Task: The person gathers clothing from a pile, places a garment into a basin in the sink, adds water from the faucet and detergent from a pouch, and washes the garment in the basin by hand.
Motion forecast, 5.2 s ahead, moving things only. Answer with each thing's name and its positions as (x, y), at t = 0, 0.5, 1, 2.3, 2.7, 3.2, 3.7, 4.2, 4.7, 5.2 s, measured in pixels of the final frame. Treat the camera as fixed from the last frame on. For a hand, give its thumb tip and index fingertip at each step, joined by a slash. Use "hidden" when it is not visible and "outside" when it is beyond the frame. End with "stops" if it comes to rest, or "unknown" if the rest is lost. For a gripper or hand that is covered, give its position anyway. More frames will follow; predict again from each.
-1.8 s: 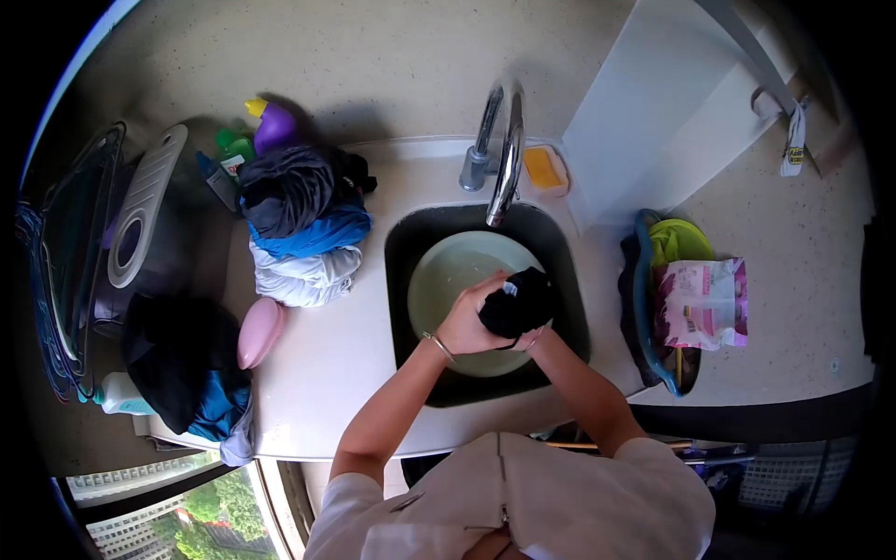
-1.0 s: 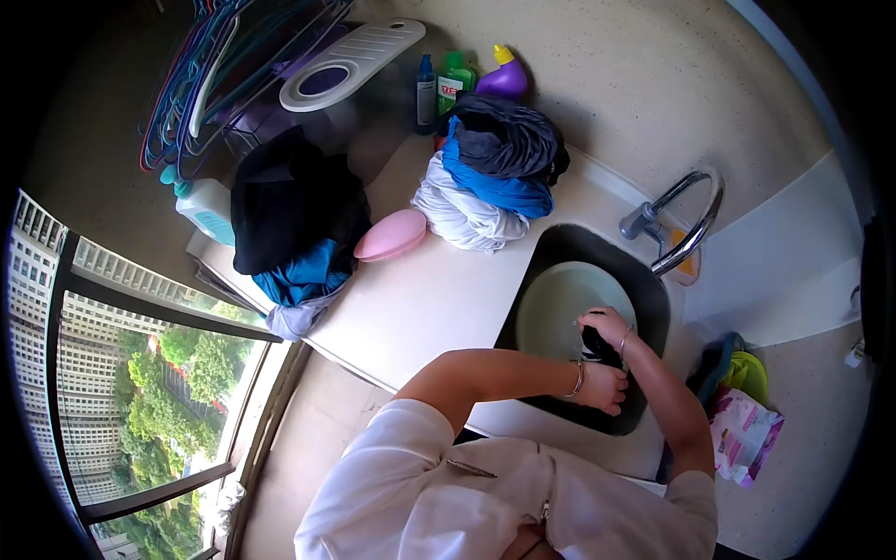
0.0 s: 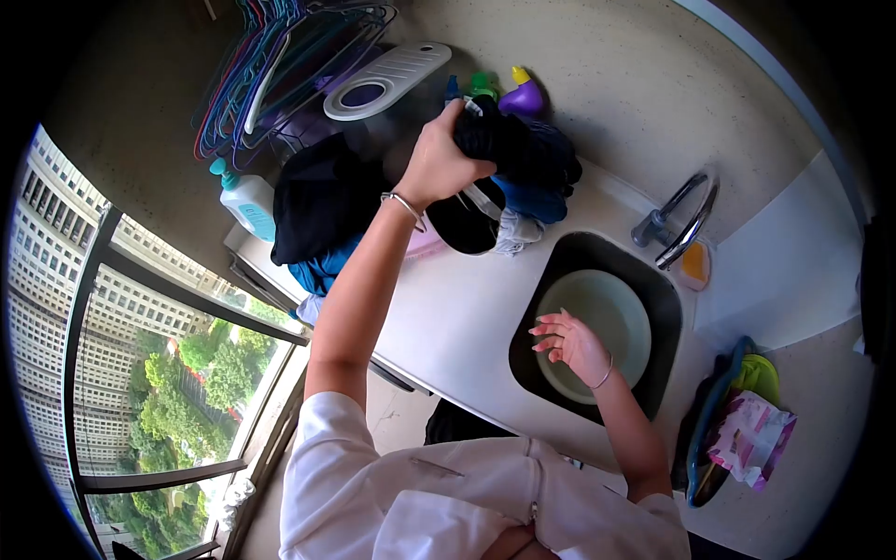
black garment with white stripes: (479, 175) (425, 178) stops
plain black garment: (322, 196) (322, 196) (335, 182) (501, 123) (637, 264) (678, 359) (671, 358) (658, 362) (608, 341) (574, 356)
small black-and-white garment: hidden hidden hidden hidden (399, 227) (399, 227) (413, 231) (631, 204) (614, 212) (614, 212)
left hand: (491, 169)/(477, 119) (422, 166)/(426, 132) (300, 172)/(289, 160) unknown
right hand: (568, 311)/(543, 322) (624, 344)/(612, 343) (602, 342)/(593, 340) (518, 360)/(569, 268) (692, 297)/(729, 263) (759, 329)/(774, 308) (729, 343)/(738, 333) (696, 363)/(708, 345) (633, 323)/(657, 302) (595, 339)/(621, 327)

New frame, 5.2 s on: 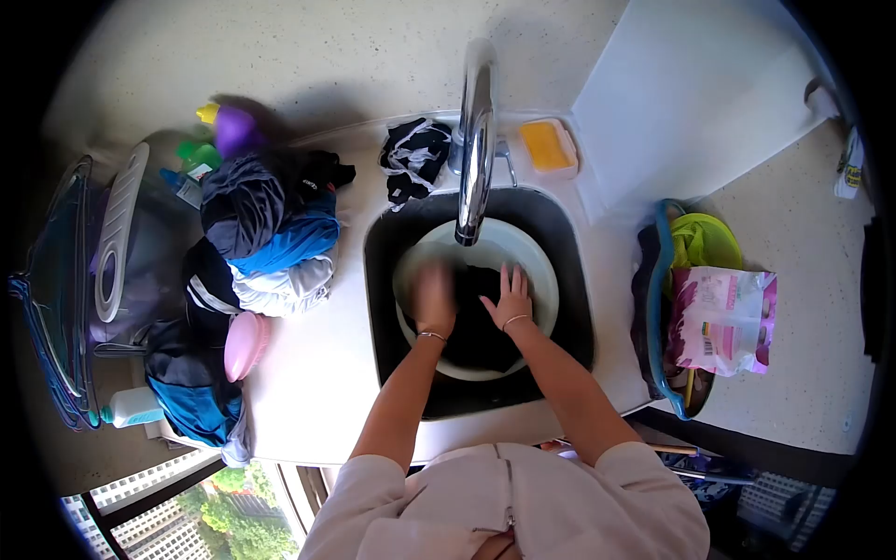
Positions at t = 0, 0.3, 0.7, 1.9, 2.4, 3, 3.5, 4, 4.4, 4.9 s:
plain black garment: (476, 319) (482, 323) (473, 289) (472, 290) (474, 285) (497, 287) (455, 289) (439, 314) (455, 298) (466, 307)
left hand: (452, 301)/(441, 264) (464, 289)/(451, 261) (442, 258)/(441, 253) (454, 278)/(446, 257) (461, 281)/(449, 259) (520, 304)/(496, 277) (456, 316)/(435, 305) (430, 313)/(458, 304) (439, 295)/(457, 286) (466, 322)/(440, 310)
right hand: (483, 296)/(505, 265) (484, 291)/(495, 266) (499, 281)/(508, 269) (488, 283)/(496, 269) (488, 267)/(490, 256) (485, 302)/(478, 261) (482, 283)/(500, 267) (431, 345)/(451, 338) (475, 273)/(479, 267) (470, 187)/(471, 173)

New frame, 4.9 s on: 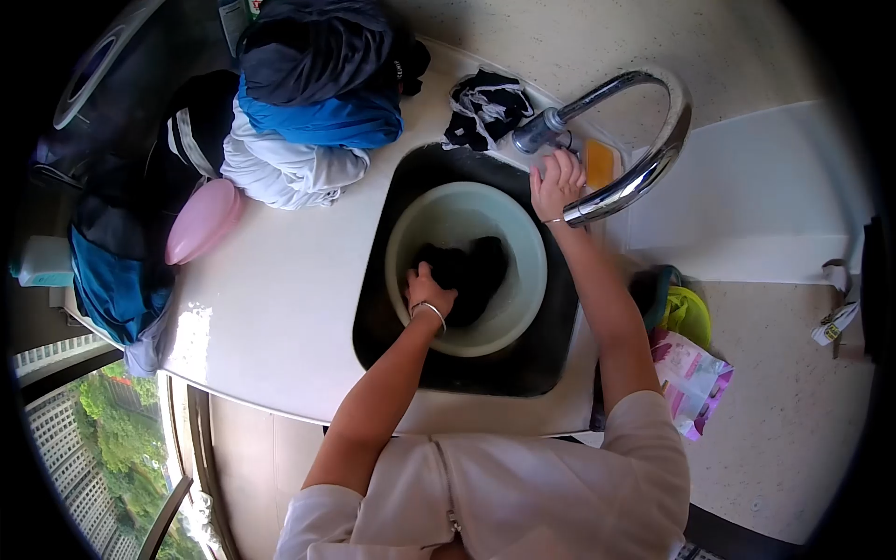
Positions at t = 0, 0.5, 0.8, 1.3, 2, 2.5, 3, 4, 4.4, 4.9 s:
plain black garment: (462, 277) (453, 296) (436, 290) (468, 271) (466, 280) (472, 283) (457, 287) stops
pink and white detergent pouch: (692, 384) (692, 384) (692, 384) (692, 384) (686, 394) (700, 396) (695, 405) (572, 341) (568, 333) (589, 366)
chrome faucet lever: (571, 151) (582, 166) stops
left hand: (452, 292)/(430, 269) (439, 289)/(413, 279) (427, 262)/(447, 268) (439, 277)/(421, 262) (442, 289)/(425, 260) (447, 294)/(428, 266) (586, 397)/(602, 339) (554, 355)/(548, 343) (547, 339)/(550, 327) (565, 390)/(550, 343)
right hand: (531, 167)/(545, 157) (456, 278)/(472, 272) (410, 318)/(424, 317) (443, 307)/(450, 276) (653, 410)/(660, 429) (683, 418)/(686, 416) (704, 446)/(707, 433) (625, 342)/(617, 332) (620, 336)/(615, 321) (617, 387)/(612, 367)

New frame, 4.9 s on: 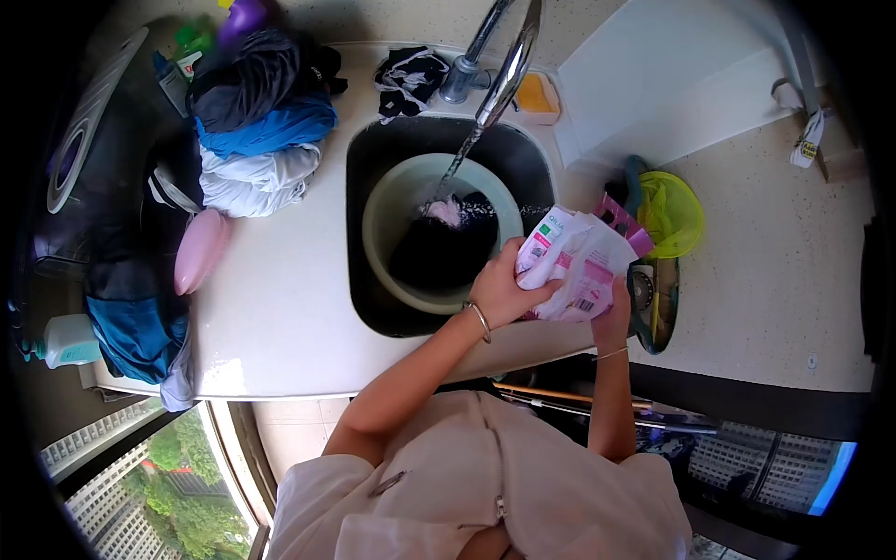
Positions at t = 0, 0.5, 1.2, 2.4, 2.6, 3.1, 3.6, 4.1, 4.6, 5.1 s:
plain black garment: (442, 245) (443, 237) (435, 237) (437, 263) (438, 248) (429, 261) (434, 232) (437, 232) (470, 198) (453, 248)
pink and white detergent pouch: (578, 262) (701, 276) stops
left hand: (556, 284)/(528, 247) (498, 269)/(491, 254) (460, 224)/(457, 214) (424, 212)/(415, 219) (434, 209)/(417, 208) (423, 222)/(413, 228) (424, 272)/(412, 240) (471, 221)/(460, 226) (453, 214)/(426, 150) (414, 247)/(425, 229)
right hand: (615, 274)/(605, 259) (735, 314)/(727, 298) (705, 306)/(708, 320) (451, 190)/(453, 195) (462, 205)/(474, 181) (438, 200)/(441, 198) (435, 247)/(425, 234) (440, 287)/(449, 234) (546, 178)/(550, 150) (453, 247)/(441, 221)

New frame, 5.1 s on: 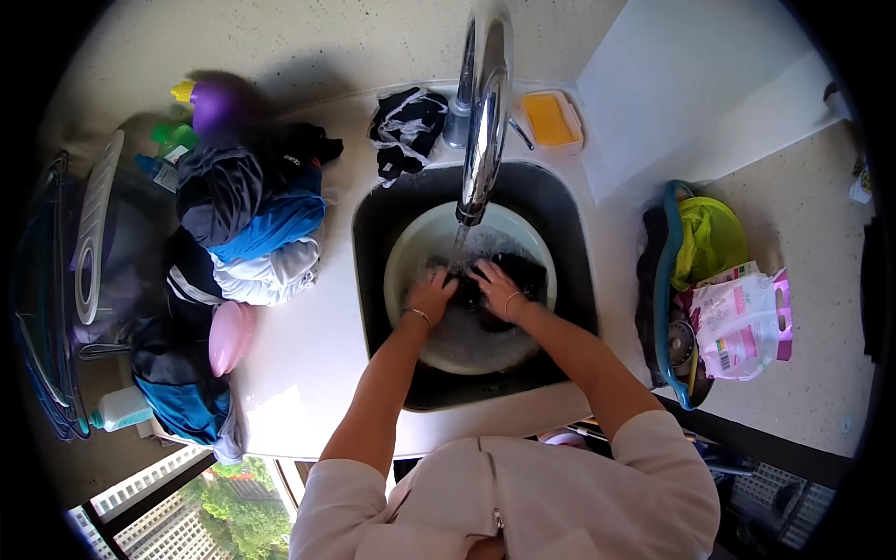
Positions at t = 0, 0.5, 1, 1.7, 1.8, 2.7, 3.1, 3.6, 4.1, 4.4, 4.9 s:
plain black garment: (490, 287) (509, 287) (485, 275) (512, 255) (484, 274) (456, 311) (465, 273) (474, 289) (474, 277) (442, 250) (459, 304)
left hand: (443, 301)/(453, 281) (507, 327)/(486, 258) (493, 283)/(482, 247) (481, 287)/(462, 264) (459, 298)/(449, 287) (444, 293)/(470, 282) (444, 285)/(451, 282) (435, 278)/(475, 280) (415, 245)/(446, 232) (393, 248)/(408, 225) (461, 346)/(450, 332)
right hand: (484, 298)/(469, 272) (534, 249)/(527, 245) (574, 350)/(572, 348) (557, 217)/(564, 195) (525, 234)/(514, 211) (448, 354)/(434, 327) (496, 247)/(490, 228) (503, 286)/(482, 267) (501, 329)/(517, 276) (501, 219)/(461, 210) (417, 238)/(410, 257)

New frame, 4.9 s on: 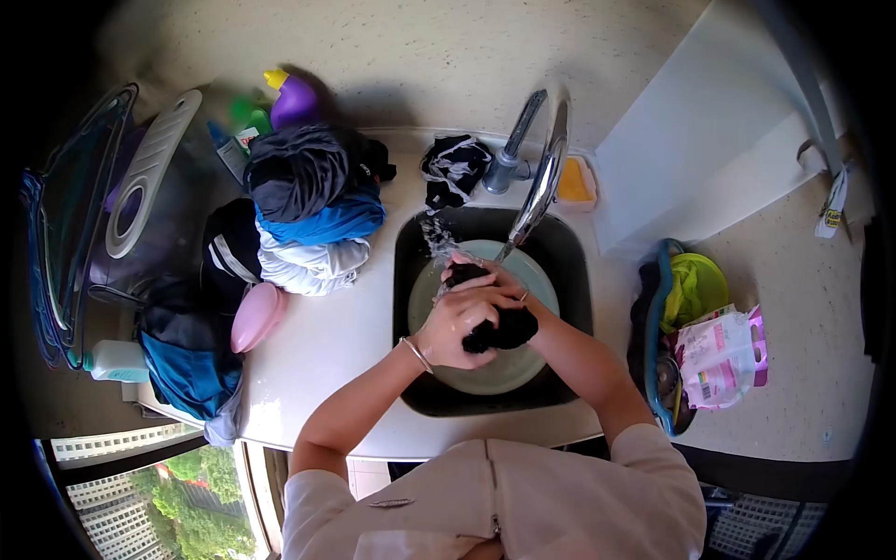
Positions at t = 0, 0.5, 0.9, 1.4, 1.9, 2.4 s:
plain black garment: (493, 311) (492, 335) (489, 357) (361, 370) (215, 230) (231, 225)
left hand: (493, 343)/(490, 326) (514, 394)/(520, 386) (503, 403)/(515, 397) (350, 366)/(333, 340) (230, 262)/(198, 251) (501, 264)/(492, 269)
right hand: (461, 256)/(452, 271) (448, 325)/(444, 312) (444, 343)/(444, 337) (408, 287)/(406, 286) (484, 252)/(481, 252) (499, 283)/(496, 284)

